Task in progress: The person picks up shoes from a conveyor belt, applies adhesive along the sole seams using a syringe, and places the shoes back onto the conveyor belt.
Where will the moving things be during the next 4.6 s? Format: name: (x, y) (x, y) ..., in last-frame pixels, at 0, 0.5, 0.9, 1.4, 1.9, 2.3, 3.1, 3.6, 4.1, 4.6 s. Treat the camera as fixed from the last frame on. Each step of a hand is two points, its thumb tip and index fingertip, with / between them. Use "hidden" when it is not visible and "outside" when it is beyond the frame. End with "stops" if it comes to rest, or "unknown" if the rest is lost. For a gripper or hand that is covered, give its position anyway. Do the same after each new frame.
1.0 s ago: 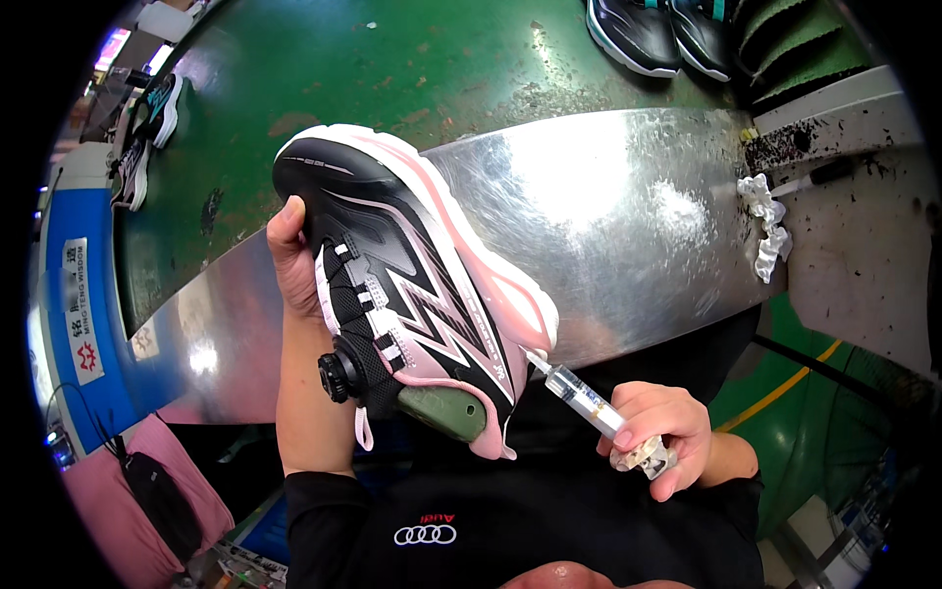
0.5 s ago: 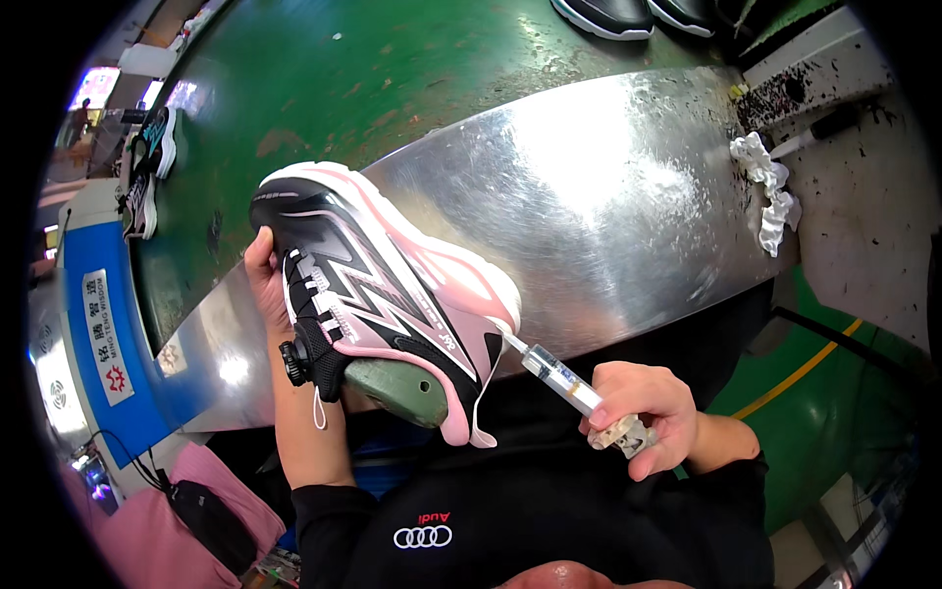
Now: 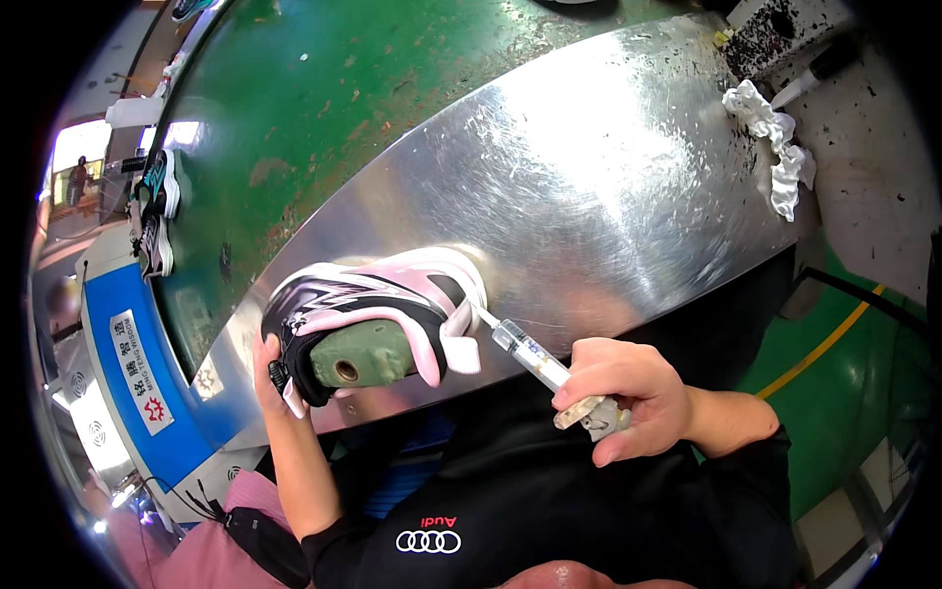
black and pink sneaker: (375, 324) (385, 345) (393, 361) (407, 363) (420, 361) (448, 346) (463, 305) (452, 299) (445, 296) (439, 293)
adhesive syringe: (537, 362) (515, 369) (516, 380) (511, 398) (612, 480) (682, 488) (672, 446) (653, 436) (646, 434) (643, 428)
left hand: (265, 333)/(282, 307) (306, 406)/(313, 373) (350, 443)/(342, 391) (422, 473)/(432, 395) (492, 451)/(526, 392) (553, 405)/(583, 325) (575, 356)/(601, 303) (560, 357)/(603, 301) unknown
right hand: (590, 468)/(559, 403) (556, 469)/(531, 414) (551, 480)/(529, 428) (548, 507)/(528, 456) (631, 585)/(618, 537) outside/(674, 552) (630, 526)/(643, 505) (618, 489)/(622, 484) (616, 481)/(618, 479) (615, 477)/(617, 474)

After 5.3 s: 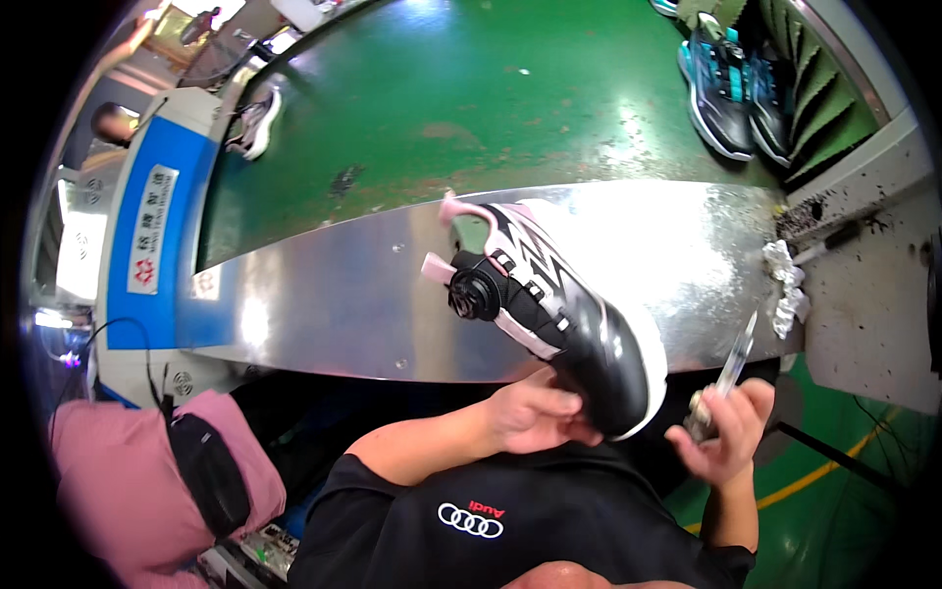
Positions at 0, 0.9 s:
black and pink sneaker: (556, 314) (664, 99)
adhesive syringe: (730, 373) (699, 283)
left hand: (563, 406)/(606, 372) (598, 236)/(608, 250)
right hand: (669, 430)/(704, 397) (660, 337)/(684, 293)

